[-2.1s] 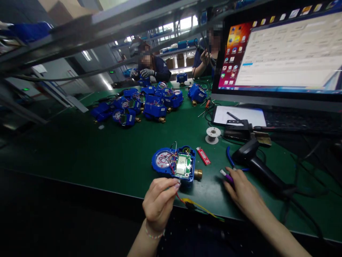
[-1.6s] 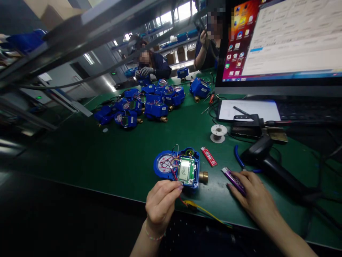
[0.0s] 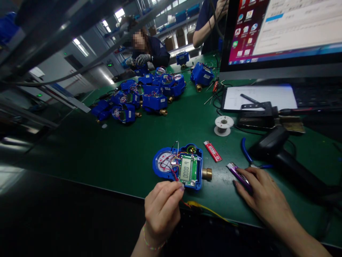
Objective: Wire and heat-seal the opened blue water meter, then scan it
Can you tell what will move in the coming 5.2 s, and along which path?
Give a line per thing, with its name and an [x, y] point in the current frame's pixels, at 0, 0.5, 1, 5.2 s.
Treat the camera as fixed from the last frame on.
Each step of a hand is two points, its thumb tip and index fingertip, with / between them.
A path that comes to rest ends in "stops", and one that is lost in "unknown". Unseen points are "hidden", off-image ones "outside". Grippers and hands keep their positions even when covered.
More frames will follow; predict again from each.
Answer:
purple lighter: [239, 177] [239, 176] [236, 170] [260, 179]
left hand: [175, 193]/[184, 191] [176, 191]/[186, 191] [176, 185]/[183, 188] unknown
right hand: [237, 182]/[237, 169] [237, 182]/[237, 169] [237, 184]/[236, 170] outside

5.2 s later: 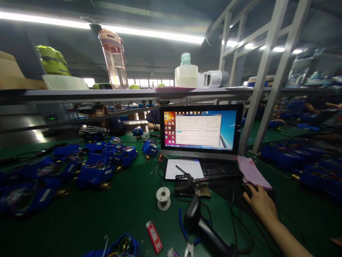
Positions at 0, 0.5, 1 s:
black handheld barcode scanner: [203, 226] [203, 226] outside
black computer mouse: [252, 190] [249, 196] [249, 196]
right hand: [246, 191]/[247, 185] [220, 206]/[221, 198] outside

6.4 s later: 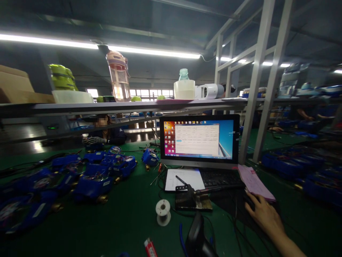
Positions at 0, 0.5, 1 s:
right hand: [248, 201]/[248, 193] [230, 252]/[224, 238] unknown

